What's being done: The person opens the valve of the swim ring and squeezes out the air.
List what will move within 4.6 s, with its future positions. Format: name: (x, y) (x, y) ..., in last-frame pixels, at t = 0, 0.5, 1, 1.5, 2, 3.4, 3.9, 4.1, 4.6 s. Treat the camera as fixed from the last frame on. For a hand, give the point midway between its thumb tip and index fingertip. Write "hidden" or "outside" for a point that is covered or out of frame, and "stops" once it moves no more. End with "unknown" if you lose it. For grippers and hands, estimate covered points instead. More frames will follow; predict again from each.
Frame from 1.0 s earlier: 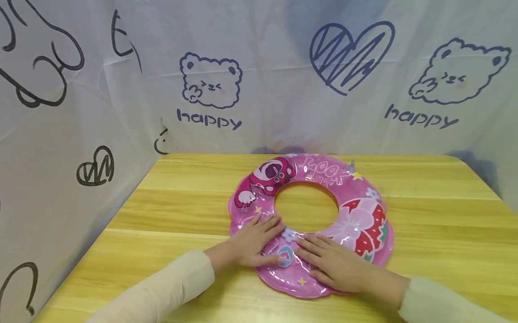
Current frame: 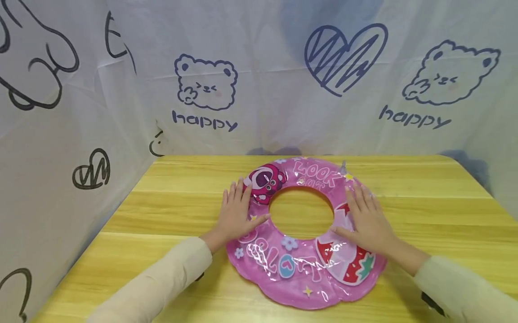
pink inflatable swim ring: (305, 231) (305, 230) (303, 224) (302, 219) (302, 214) (302, 220) stops

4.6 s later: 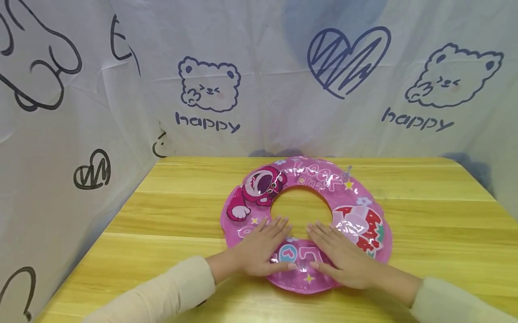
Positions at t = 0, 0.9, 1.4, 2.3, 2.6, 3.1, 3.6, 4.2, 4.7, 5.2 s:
right hand: (304, 242) (300, 254) (300, 256) unknown

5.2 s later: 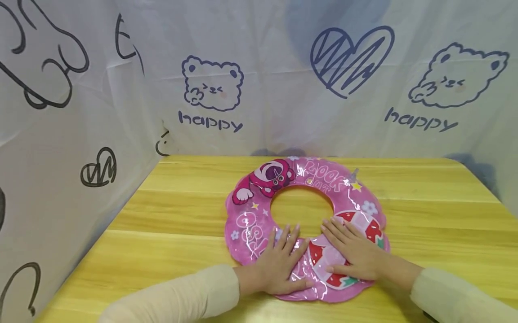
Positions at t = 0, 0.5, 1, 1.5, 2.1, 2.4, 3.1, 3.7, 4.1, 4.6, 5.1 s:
pink inflatable swim ring: (307, 228) (308, 226) (308, 226) (300, 226) (295, 225) (294, 225) (296, 224) (297, 223) stops

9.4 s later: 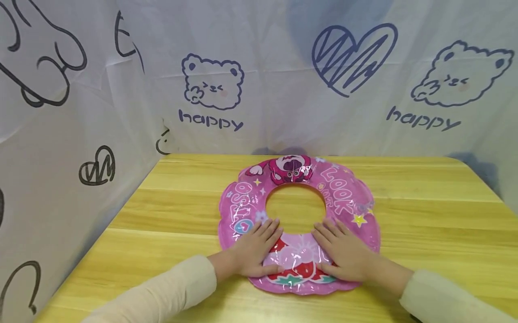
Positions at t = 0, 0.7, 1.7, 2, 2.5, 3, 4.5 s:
left hand: (280, 243) (268, 224) (268, 224) (267, 215) (265, 195) (266, 198) (286, 240)
right hand: (308, 243) (291, 252) (291, 253) (292, 253) (292, 253) (293, 253) (306, 243)

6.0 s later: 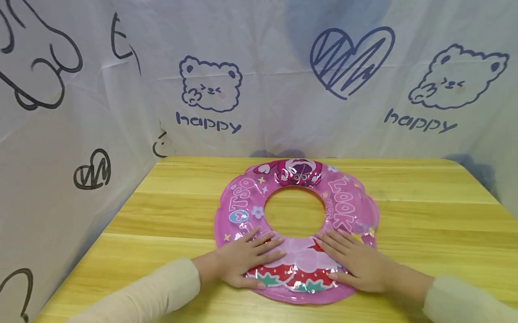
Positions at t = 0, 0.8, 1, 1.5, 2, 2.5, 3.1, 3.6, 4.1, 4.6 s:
left hand: (272, 263) (259, 242) (270, 239) (291, 253) (288, 253) unknown
right hand: (317, 252) (305, 256) (301, 258) (301, 255) (299, 256) (286, 257) (324, 225) (324, 228) (317, 242) (313, 247)

